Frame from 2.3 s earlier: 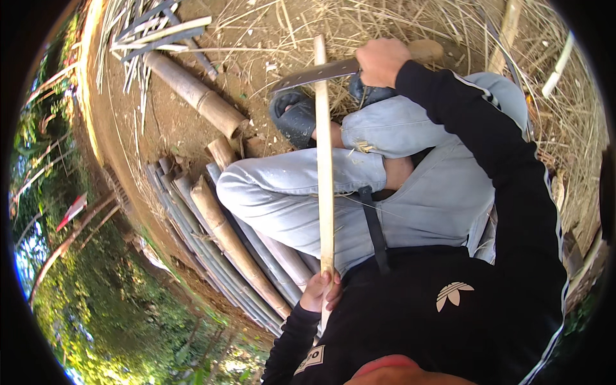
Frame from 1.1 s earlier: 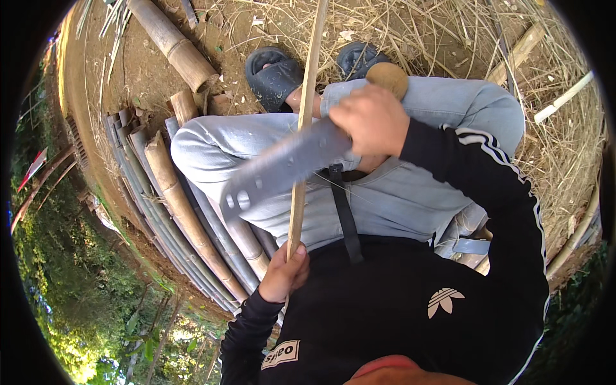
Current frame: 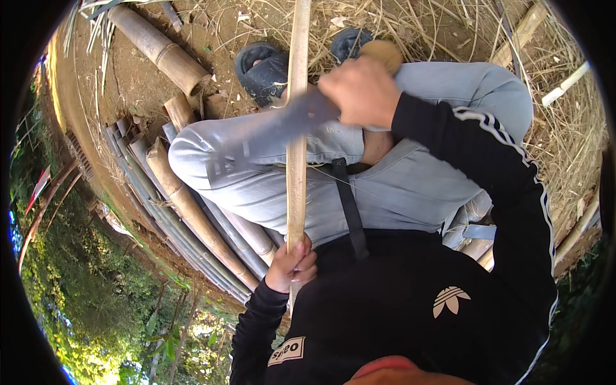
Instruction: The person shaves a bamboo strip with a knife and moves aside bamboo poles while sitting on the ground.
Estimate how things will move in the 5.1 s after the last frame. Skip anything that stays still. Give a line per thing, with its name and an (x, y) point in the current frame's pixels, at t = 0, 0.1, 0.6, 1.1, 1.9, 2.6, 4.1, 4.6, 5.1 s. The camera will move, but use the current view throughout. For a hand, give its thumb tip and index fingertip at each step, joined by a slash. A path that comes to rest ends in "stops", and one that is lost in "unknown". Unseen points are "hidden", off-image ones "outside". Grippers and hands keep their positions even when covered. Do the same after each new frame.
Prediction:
large knife with wooden handle: (289, 125) (291, 103) (296, 121) (304, 33) (292, 95) (296, 66) outside (288, 35) (293, 119)
bamboo strip with tapered end: (296, 149) (298, 144) (295, 151) (296, 137) (293, 139) (292, 138) (288, 152) (279, 148) (282, 155)
left hand: (299, 243)/(303, 254) (298, 240)/(303, 252) (295, 241)/(300, 254) (296, 237)/(301, 251) (294, 242)/(299, 254) (291, 240)/(297, 253) (291, 243)/(306, 221) (267, 203)/(303, 194) (273, 204)/(311, 208)
right hand: (339, 107)/(337, 94) (344, 89)/(347, 79) (344, 97)/(341, 88) (354, 52)/(356, 44) (350, 79)/(347, 70) (352, 63)/(351, 53) (385, 20)/(397, 15) (344, 56)/(350, 42) (342, 103)/(340, 94)

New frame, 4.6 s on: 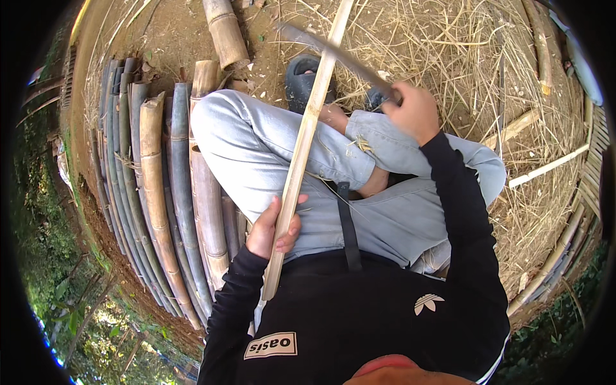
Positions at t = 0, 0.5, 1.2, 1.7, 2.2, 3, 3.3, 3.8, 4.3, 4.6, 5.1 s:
large knife with wooden handle: (354, 65) (324, 131) (308, 185) (316, 123) (304, 163) (306, 122) (307, 110) (310, 143) (325, 78) (308, 111) (342, 57)
bamboo strip with tapered end: (303, 149) (301, 157) (305, 149) (308, 154) (313, 130) (303, 154) (305, 156) (316, 112) (309, 140) (306, 148) (312, 143)
left hand: (270, 194)/(305, 199) (280, 196)/(306, 215) (276, 196)/(304, 227) (285, 192)/(296, 229) (290, 195)/(293, 233) (290, 221)/(286, 224) (298, 221)/(288, 228) (301, 213)/(292, 228) (289, 194)/(294, 226) (287, 199)/(294, 231) (281, 218)/(287, 250)
right hand: (388, 102)/(394, 94) (369, 136)/(372, 128) (358, 169)/(365, 164) (363, 140)/(368, 133) (352, 143)/(358, 133) (356, 128)/(359, 118) (352, 127)/(359, 120) (356, 131)/(359, 119) (363, 114)/(372, 108) (362, 119)/(368, 112) (375, 99)/(382, 94)

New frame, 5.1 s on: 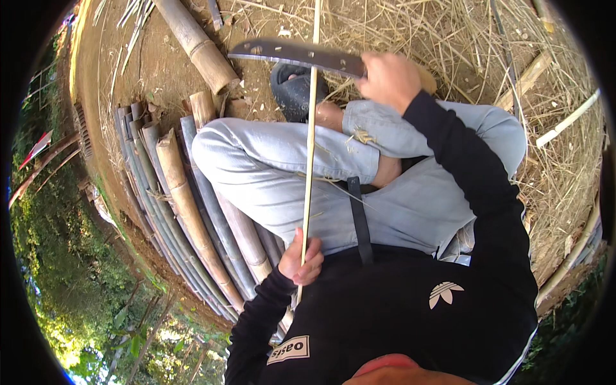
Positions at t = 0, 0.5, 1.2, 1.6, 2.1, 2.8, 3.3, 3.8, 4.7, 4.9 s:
large knife with wooden handle: (313, 56) (319, 74) (317, 96) (306, 116) (305, 89) (320, 62) (340, 21) (384, 5) (407, 13) (402, 14)
bamboo strip with tapered end: (311, 149) (319, 146) (316, 162) (309, 165) (312, 158) (314, 163) (314, 154) (313, 154) (303, 177) (304, 143)
left hand: (297, 228)/(306, 257) (294, 242)/(299, 272) (284, 270)/(290, 296) (285, 271)/(288, 298) (283, 271)/(289, 299) (283, 271)/(289, 298) (284, 273)/(282, 299) (283, 268)/(286, 294) (283, 210)/(307, 234) (284, 211)/(314, 232)
right hand: (361, 88)/(367, 80) (369, 88)/(374, 78) (366, 98)/(369, 90) (357, 124)/(358, 113) (357, 101)/(361, 92) (374, 72)/(375, 64) (379, 56)/(381, 50) (411, 33)/(417, 31) (418, 44)/(424, 54) (418, 47)/(425, 57)

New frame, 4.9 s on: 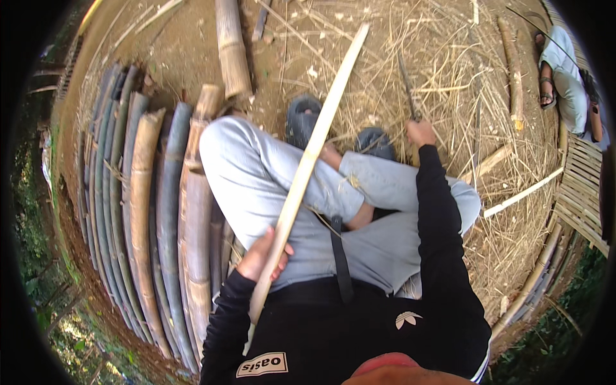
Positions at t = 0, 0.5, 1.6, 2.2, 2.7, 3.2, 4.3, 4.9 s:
bamboo strip with tapered end: (306, 168) (310, 156) (282, 153) (250, 57) hidden hidden hidden hidden
bamboo strip with dark outer skin: (262, 19) (262, 19) (262, 19) (262, 19) (262, 19) outside (278, 73) (317, 55)
left hand: (267, 225)/(289, 253) (275, 225)/(290, 249) (265, 265)/(270, 276) (248, 170)/(259, 168) outside/(244, 0) (272, 35)/(257, 38) (228, 219)/(232, 218) (226, 277)/(231, 270)
right hand: (411, 123)/(412, 133) (406, 121)/(410, 129) (405, 120)/(411, 126) (402, 122)/(408, 129) (402, 124)/(407, 132) (403, 133)/(409, 139) (399, 117)/(403, 123) (397, 117)/(399, 122)

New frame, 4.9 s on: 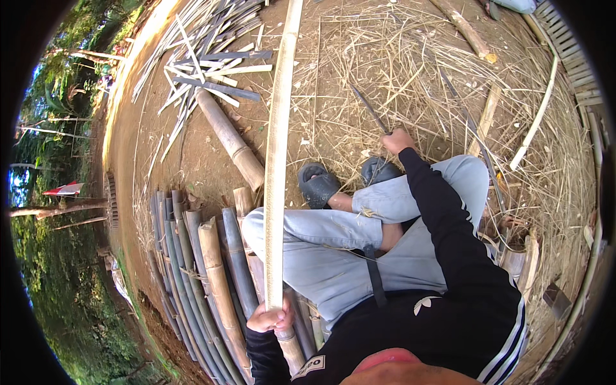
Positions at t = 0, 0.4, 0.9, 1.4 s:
bamboo strip with dark outer skin: (277, 144) (242, 156) (171, 219) (199, 220)
left hand: (281, 316)/(284, 311) (277, 297)/(280, 293) (264, 243)/(264, 217) (207, 189)/(212, 176)

